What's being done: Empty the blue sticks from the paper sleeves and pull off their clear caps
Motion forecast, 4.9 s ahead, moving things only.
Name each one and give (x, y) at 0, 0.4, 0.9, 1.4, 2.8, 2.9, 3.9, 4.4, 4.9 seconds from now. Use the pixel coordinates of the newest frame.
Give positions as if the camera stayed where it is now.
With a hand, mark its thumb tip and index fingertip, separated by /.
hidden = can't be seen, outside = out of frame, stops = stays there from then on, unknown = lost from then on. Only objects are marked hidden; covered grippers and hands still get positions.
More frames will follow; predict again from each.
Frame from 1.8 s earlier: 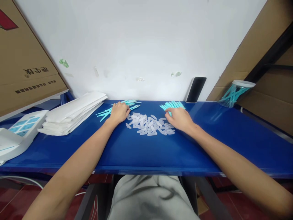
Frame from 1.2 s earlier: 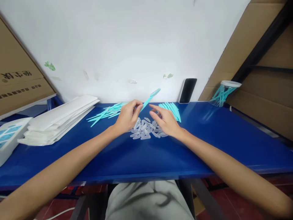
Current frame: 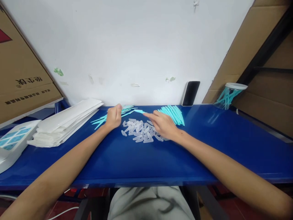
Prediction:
blue plastic stick: (146, 114) (166, 110) hidden hidden hidden hidden hidden hidden hidden
blue plastic stick: hidden hidden (127, 114) (128, 116) (148, 123) (147, 123) (148, 118) (143, 124) (142, 119)
clear plastic cap: hidden hidden (132, 112) (133, 113) (149, 139) (146, 139) (137, 122) (133, 115) hidden
left hand: (121, 107)/(120, 115) (131, 117)/(127, 122) (125, 117)/(124, 114) (126, 117)/(126, 118) (144, 126)/(147, 126) (146, 129)/(145, 130) (140, 120)/(145, 117) (136, 116)/(139, 116) (134, 110)/(130, 119)
right hand: (153, 118)/(144, 113) (168, 114)/(164, 108) (168, 115)/(165, 113) (166, 117)/(167, 118) (149, 122)/(148, 121) (148, 123)/(149, 124) (155, 115)/(157, 111) (149, 128)/(140, 119) (150, 125)/(141, 116)

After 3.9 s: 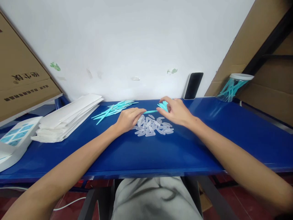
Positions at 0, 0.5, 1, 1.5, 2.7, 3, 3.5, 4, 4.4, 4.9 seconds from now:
blue plastic stick: (149, 112) (144, 118) (143, 113) (168, 103) hidden hidden hidden hidden hidden hidden
clear plastic cap: (138, 117) (134, 109) hidden hidden hidden hidden hidden hidden hidden hidden
left hand: (141, 114)/(146, 111) (137, 110)/(139, 110) (135, 104)/(131, 114) (129, 106)/(125, 114) (123, 111)/(121, 112) (124, 110)/(122, 111) (125, 109)/(122, 110) (126, 102)/(123, 106) (126, 101)/(124, 106) (121, 100)/(123, 102)
right hand: (157, 109)/(158, 105) (150, 122)/(141, 113) (151, 119)/(142, 110) (171, 106)/(165, 100) (169, 109)/(167, 107) (167, 111)/(169, 112) (169, 111)/(169, 115) (164, 118)/(168, 123) (157, 115)/(159, 122) (157, 124)/(159, 115)

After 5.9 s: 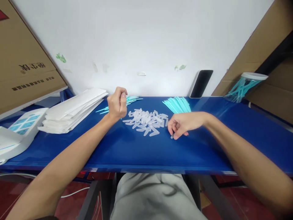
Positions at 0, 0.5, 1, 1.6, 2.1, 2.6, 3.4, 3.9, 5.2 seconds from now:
blue plastic stick: hidden (124, 105) (129, 109) (129, 109) (143, 98) (152, 108) (176, 96) hidden hidden
clear plastic cap: hidden hidden hidden (128, 97) (131, 99) (143, 107) hidden hidden hidden
clear plastic cap: (173, 136) (155, 116) hidden hidden hidden hidden hidden hidden hidden
left hand: (123, 93)/(128, 96) (128, 97)/(131, 98) (126, 94)/(127, 98) (131, 97)/(132, 97) (136, 98)/(134, 97) (144, 108)/(143, 109) (135, 103)/(129, 110) (134, 106)/(128, 112) (118, 110)/(110, 113)
right hand: (175, 142)/(174, 137) (155, 119)/(154, 116) (171, 122)/(171, 121) (169, 118)/(166, 116) (162, 109)/(159, 98) (158, 111)/(154, 110) (179, 98)/(177, 101) (178, 104)/(176, 107) (159, 120)/(155, 124)

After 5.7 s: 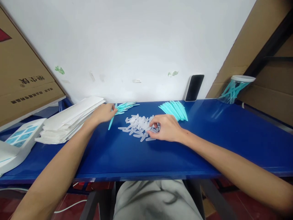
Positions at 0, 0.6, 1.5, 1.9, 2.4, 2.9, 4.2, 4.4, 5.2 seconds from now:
blue plastic stick: (113, 117) (144, 119) (155, 110) (171, 106) hidden hidden hidden hidden hidden
blue plastic stick: hidden hidden hidden hidden hidden hidden (145, 116) (146, 118) (172, 107)
clear plastic cap: (116, 106) (139, 105) hidden hidden hidden hidden hidden hidden hidden
left hand: (118, 109)/(114, 112) (143, 110)/(138, 114) (117, 102)/(117, 110) (132, 113)/(128, 120) (119, 114)/(118, 112) (121, 115)/(118, 115) (135, 106)/(131, 113) (135, 108)/(130, 118) (128, 114)/(123, 121)
right hand: (149, 130)/(152, 128) (146, 126)/(140, 116) (159, 115)/(153, 109) (173, 109)/(170, 104) (172, 112)/(170, 109) (171, 112)/(171, 110) (148, 122)/(143, 114) (149, 122)/(143, 116) (175, 111)/(172, 106)

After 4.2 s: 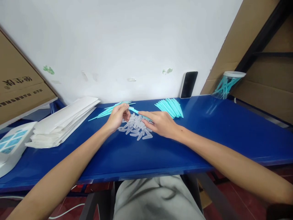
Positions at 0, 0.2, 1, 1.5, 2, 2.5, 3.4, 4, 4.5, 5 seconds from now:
blue plastic stick: (141, 115) (142, 117) (168, 105) hidden hidden hidden hidden hidden hidden hidden
blue plastic stick: hidden hidden hidden hidden hidden (106, 103) (142, 116) (140, 110) (141, 116) (168, 99)
clear plastic cap: hidden hidden hidden hidden hidden hidden (132, 113) (123, 106) (127, 110) hidden
left hand: (130, 105)/(127, 112) (130, 107)/(126, 118) (124, 114)/(119, 121) (114, 108)/(112, 110) (116, 112)/(114, 111) (109, 99)/(107, 97) (133, 109)/(131, 116) (127, 104)/(124, 115) (130, 106)/(126, 116) (127, 113)/(123, 120)
right hand: (144, 121)/(139, 113) (145, 121)/(139, 115) (170, 108)/(168, 104) (169, 109)/(168, 107) (165, 110)/(163, 108) (152, 121)/(148, 121) (148, 120)/(140, 116) (152, 113)/(143, 108) (147, 122)/(137, 116) (169, 105)/(165, 98)

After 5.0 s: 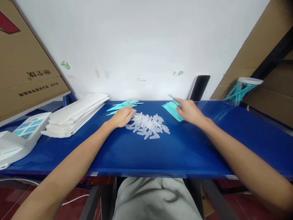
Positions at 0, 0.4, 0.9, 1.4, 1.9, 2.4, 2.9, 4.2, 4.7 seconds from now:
blue plastic stick: hidden hidden hidden hidden hidden (120, 106) (151, 115) (176, 104) hidden
left hand: (135, 111)/(130, 118) (135, 113)/(129, 118) (133, 109)/(126, 115) (124, 107)/(124, 109) (124, 110)/(124, 109) (123, 105)/(124, 105) (148, 117)/(151, 112) (133, 108)/(127, 115) (134, 110)/(127, 117)
right hand: (178, 107)/(173, 99) (180, 109)/(175, 103) (180, 108)/(177, 105) (180, 107)/(175, 104) (178, 110)/(177, 110) (176, 109)/(175, 109) (154, 119)/(149, 108) (175, 106)/(170, 102) (177, 108)/(175, 107)

